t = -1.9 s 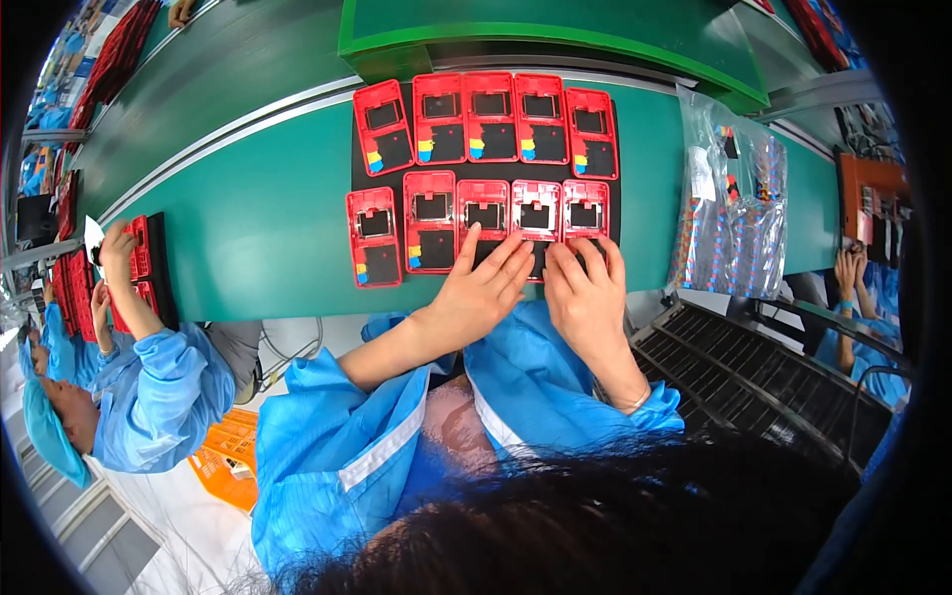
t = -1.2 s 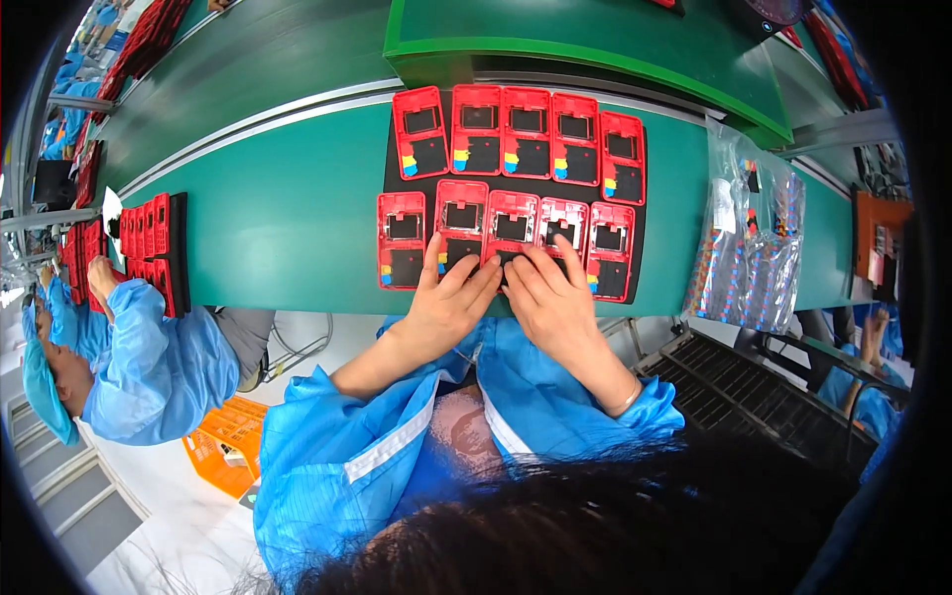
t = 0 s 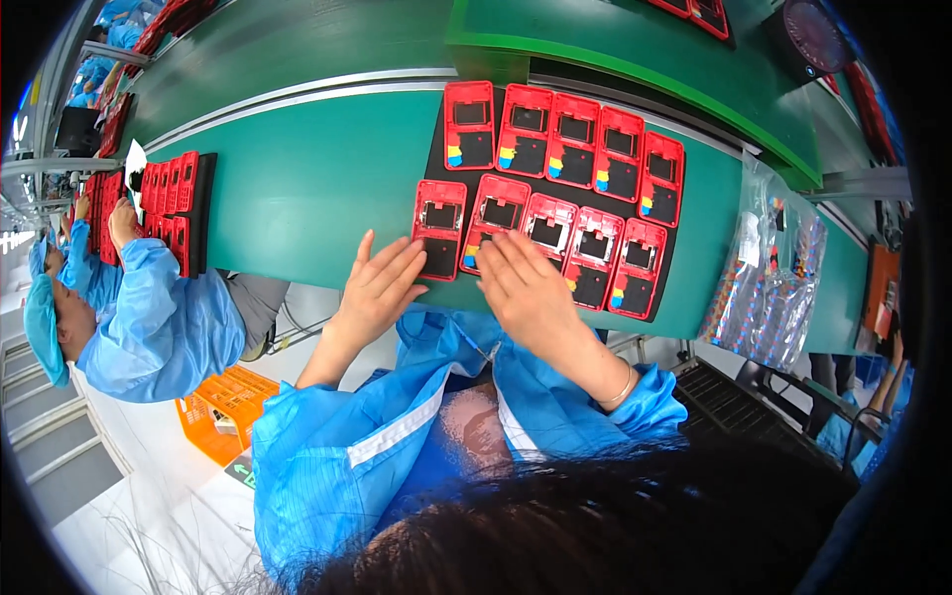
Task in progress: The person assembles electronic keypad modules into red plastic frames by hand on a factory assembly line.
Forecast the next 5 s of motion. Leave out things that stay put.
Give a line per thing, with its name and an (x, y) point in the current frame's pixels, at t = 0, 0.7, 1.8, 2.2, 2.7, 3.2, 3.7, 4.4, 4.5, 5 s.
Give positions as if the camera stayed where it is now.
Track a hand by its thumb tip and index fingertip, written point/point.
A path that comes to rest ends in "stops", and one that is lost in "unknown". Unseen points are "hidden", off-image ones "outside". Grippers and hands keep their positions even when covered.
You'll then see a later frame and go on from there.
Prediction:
left hand: (418, 286)/(427, 256) (411, 278)/(420, 255) (411, 285)/(419, 266) (413, 285)/(421, 270) (419, 280)/(424, 261) (421, 285)/(428, 256) (458, 216)/(448, 159) (478, 190)/(461, 139) (477, 189)/(460, 140) (480, 202)/(470, 143)
right hand: (490, 283)/(485, 254) (443, 279)/(430, 246) (440, 272)/(423, 242) (444, 272)/(424, 248) (439, 266)/(426, 239) (439, 293)/(440, 255) (491, 204)/(492, 170) (495, 194)/(513, 146) (493, 194)/(517, 143) (541, 210)/(589, 155)

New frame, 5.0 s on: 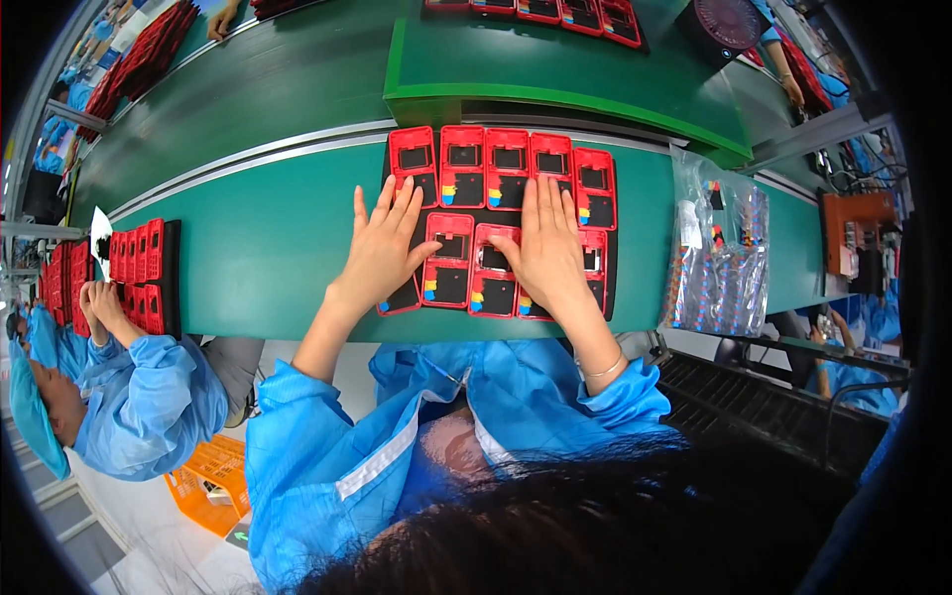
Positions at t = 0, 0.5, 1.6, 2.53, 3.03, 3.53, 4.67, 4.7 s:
right hand: (489, 240)/(526, 181) (549, 238)/(584, 196) (544, 324)/(553, 296) (469, 312)/(469, 275) (469, 307)/(467, 272) (465, 307)/(460, 275) (475, 321)/(485, 279) (479, 322)/(488, 280)

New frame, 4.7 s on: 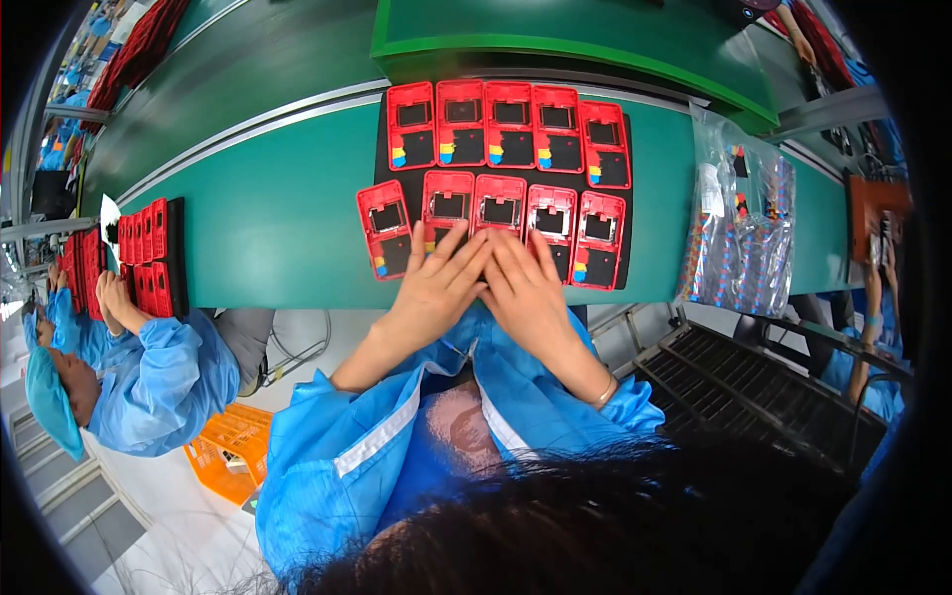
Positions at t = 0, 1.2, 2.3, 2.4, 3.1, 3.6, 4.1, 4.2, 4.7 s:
left hand: (474, 288)/(482, 245) (518, 290)/(516, 242) (519, 287)/(517, 242) (519, 288)/(516, 243) (520, 288)/(520, 243) (413, 275)/(401, 232) (403, 272)/(394, 228) (403, 273)/(387, 230) (393, 265)/(346, 218)
right hand: (485, 289)/(493, 244) (558, 295)/(586, 255) (536, 183)/(554, 150) (531, 180)/(548, 146) (451, 185)/(451, 140) (411, 198)/(406, 149) (492, 192)/(510, 121) (553, 192)/(593, 137) (601, 233)/(649, 209)

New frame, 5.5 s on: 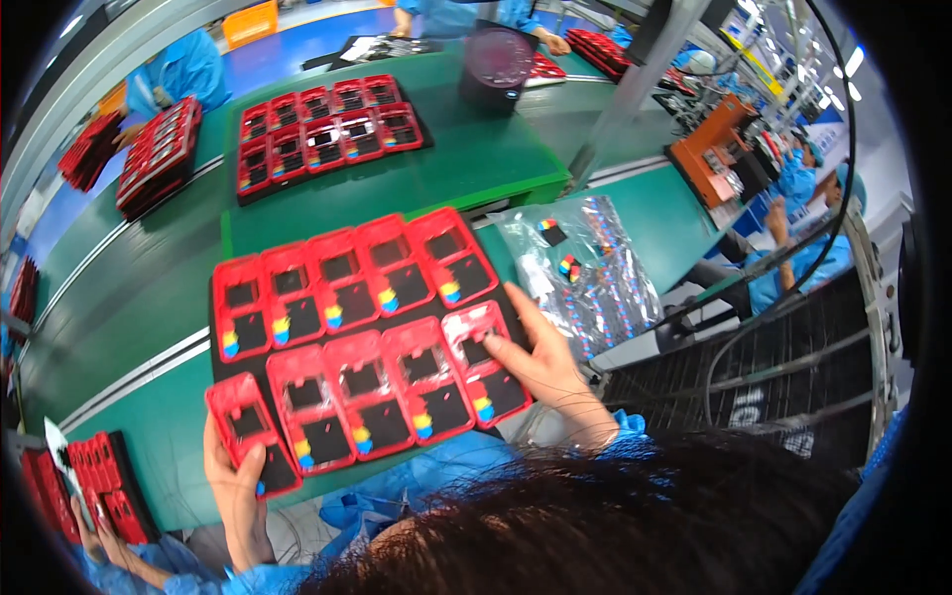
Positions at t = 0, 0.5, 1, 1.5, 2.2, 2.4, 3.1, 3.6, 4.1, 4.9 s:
black tray of red plastic frames: (354, 329) (321, 137) (320, 105) stops
red plastic frame with keypad: (253, 436) (225, 206) (235, 165) (247, 158) stops
left hand: (264, 443)/(229, 394) (227, 201)/(225, 180) (228, 156)/(229, 152) (328, 331)/(340, 304) (424, 362)/(446, 344) stops
right hand: (487, 342)/(505, 289) (429, 134)/(437, 114) (395, 101)/(415, 94) (556, 268)/(550, 255) (578, 292)/(567, 277) (586, 277)/(576, 259) (595, 264)/(590, 257) (622, 249)/(612, 233) (617, 271)/(600, 260) (603, 252)/(606, 248)

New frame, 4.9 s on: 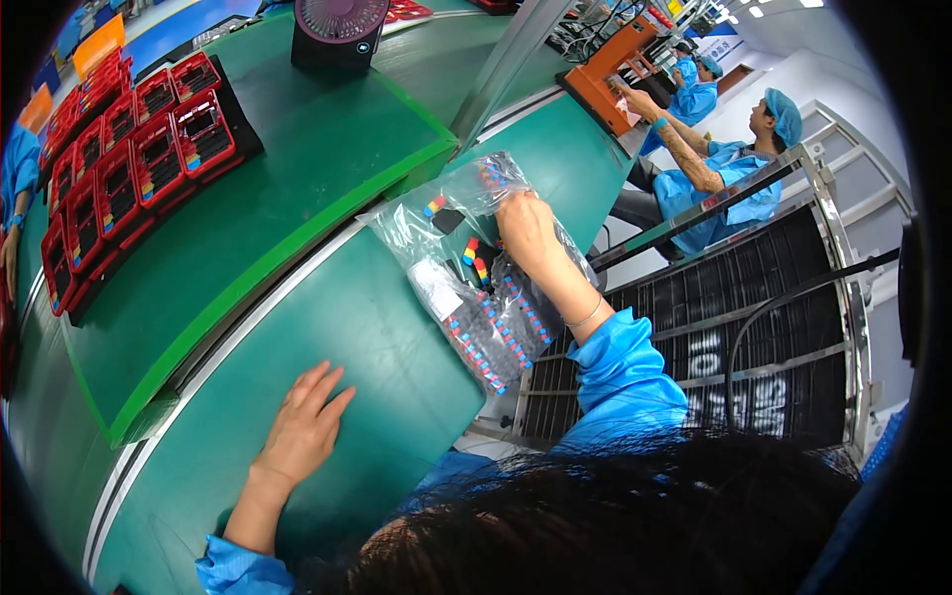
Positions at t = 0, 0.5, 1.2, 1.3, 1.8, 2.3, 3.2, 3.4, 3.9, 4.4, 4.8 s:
clear plastic bag of keypads: (480, 272) (483, 272) (486, 272) (485, 271) (494, 269) (499, 270) stops
stack of black keypads with colored buttons: (497, 180) (504, 181) (501, 181) (498, 182) (493, 186) (497, 188) (502, 199) (502, 200) (503, 203) (503, 217) (507, 222)
right hand: (507, 219)/(510, 213) (504, 201)/(506, 192) (491, 183)/(521, 169) (490, 183)/(518, 171) (500, 205)/(511, 173) (533, 216)/(505, 180) (525, 206)/(493, 174) (528, 206)/(491, 178) (533, 206)/(494, 186) (527, 207)/(483, 185) (528, 204)/(492, 180)

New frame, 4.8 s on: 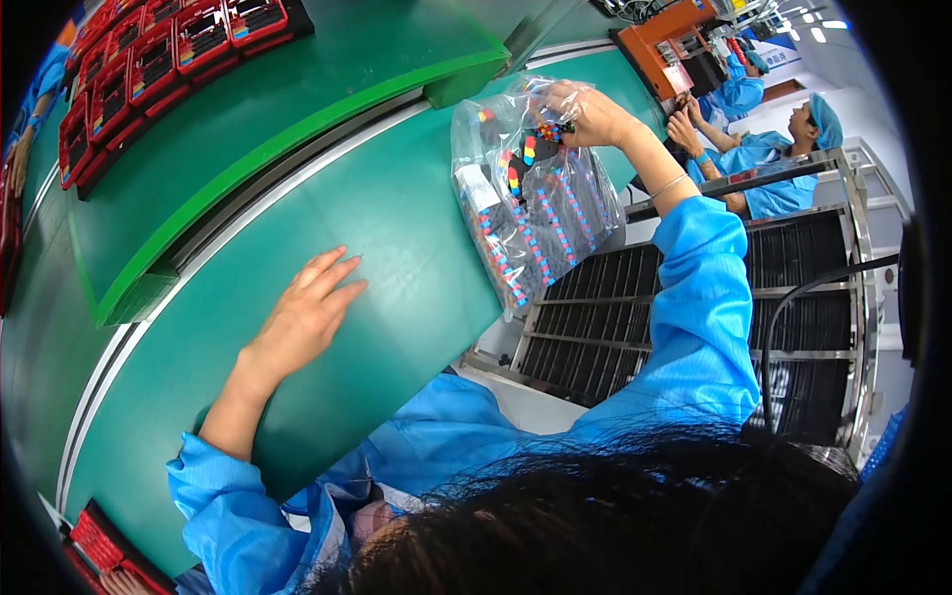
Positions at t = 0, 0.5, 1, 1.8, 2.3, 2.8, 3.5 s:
stack of black keypads with colored buttons: (552, 132) (545, 122) (547, 122) (547, 124) (538, 119) (553, 127) (540, 124)
left hand: (341, 307)/(360, 287) (336, 299)/(357, 279) (341, 294)/(360, 275) (342, 293)/(358, 276) (335, 292)/(353, 274) (356, 295)/(369, 272) (350, 294)/(364, 274)

